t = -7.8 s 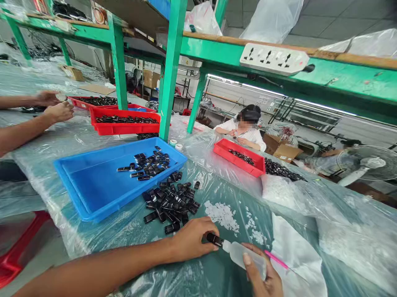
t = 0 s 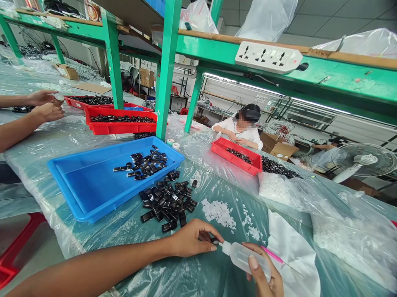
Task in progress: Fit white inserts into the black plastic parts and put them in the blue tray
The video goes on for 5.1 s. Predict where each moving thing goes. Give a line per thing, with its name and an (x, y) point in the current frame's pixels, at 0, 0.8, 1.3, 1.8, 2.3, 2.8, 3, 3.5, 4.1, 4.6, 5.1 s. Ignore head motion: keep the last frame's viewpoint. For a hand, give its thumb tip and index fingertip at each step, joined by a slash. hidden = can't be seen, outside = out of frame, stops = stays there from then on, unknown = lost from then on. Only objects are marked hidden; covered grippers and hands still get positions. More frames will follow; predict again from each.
translucent glue bottle: (247, 259) (253, 250) (259, 255) stops
black plastic part: (214, 239) (217, 245) (217, 268) (218, 257) (213, 230) (213, 231) (213, 230) (205, 220) (212, 229) (213, 235) (214, 234)
small white insert: hidden hidden hidden hidden (222, 228) (220, 230) (217, 229) (213, 223) (215, 228) (218, 235) (218, 232)
left hand: (219, 251)/(226, 244) (223, 258)/(226, 253) (216, 281)/(227, 273) (220, 270)/(226, 262) (220, 235)/(217, 245) (219, 235)/(214, 248) (217, 233)/(210, 248) (216, 222)/(214, 233) (218, 233)/(220, 238) (219, 243)/(223, 247) (219, 242)/(221, 248)
right hand: (250, 250)/(244, 247) (250, 244)/(259, 238) (225, 240)/(220, 228) (226, 227)/(219, 225) (227, 230)/(222, 223) (223, 235)/(220, 223) (219, 238)/(217, 224) (219, 232)/(226, 217) (232, 231)/(230, 231) (225, 230)/(224, 225) (222, 231)/(220, 224)

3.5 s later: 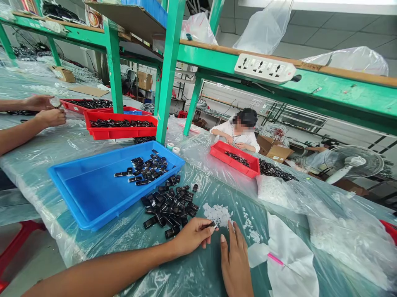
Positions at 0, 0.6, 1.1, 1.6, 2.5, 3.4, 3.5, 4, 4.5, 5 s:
black plastic part: (208, 225) (215, 234) (217, 240) (218, 239) (216, 236) (214, 242) (213, 242) (199, 203) hidden hidden
small white insert: (216, 228) (219, 233) (221, 240) (221, 237) (220, 233) (219, 236) (218, 235) (206, 202) hidden hidden
left hand: (219, 227)/(217, 238) (222, 238)/(224, 243) (223, 248)/(226, 252) (224, 246)/(225, 253) (223, 241)/(224, 253) (223, 239)/(224, 252) (222, 240)/(223, 253) (206, 207)/(209, 205) (176, 186)/(183, 180) (197, 209)/(199, 207)
right hand: (222, 237)/(228, 221) (234, 236)/(232, 235) (228, 235)/(226, 229) (226, 236)/(222, 229) (223, 242)/(221, 230) (222, 241)/(220, 234) (222, 240)/(220, 234) (231, 237)/(229, 228) (230, 237)/(223, 227) (280, 247)/(284, 227)

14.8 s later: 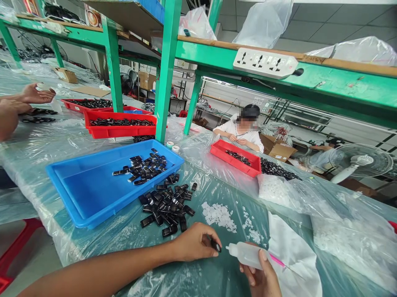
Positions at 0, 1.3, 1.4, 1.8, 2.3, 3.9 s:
translucent glue bottle: (249, 255) (253, 257) (253, 257) (260, 253) (254, 251) (254, 251)
black plastic part: (215, 243) (215, 246) (215, 245) (212, 241) (212, 241) (214, 254)
left hand: (221, 258)/(223, 251) (224, 264)/(217, 247) (224, 264)/(218, 246) (223, 260)/(219, 245) (222, 260)/(219, 247) (221, 268)/(225, 263)

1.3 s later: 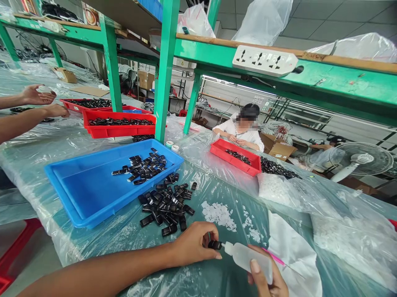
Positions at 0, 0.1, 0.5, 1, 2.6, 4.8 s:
translucent glue bottle: (252, 256) (253, 256) (259, 252) (254, 250) stops
black plastic part: (215, 245) (215, 245) (212, 241) (212, 241) (214, 253) (213, 247)
pink-handled pick tool: (275, 257) (275, 257) (275, 257) hidden hidden (279, 268)
left hand: (224, 264)/(217, 246) (224, 263)/(217, 245) (223, 259)/(219, 244) (222, 259)/(219, 246) (221, 267)/(224, 262) (220, 262)/(223, 256)

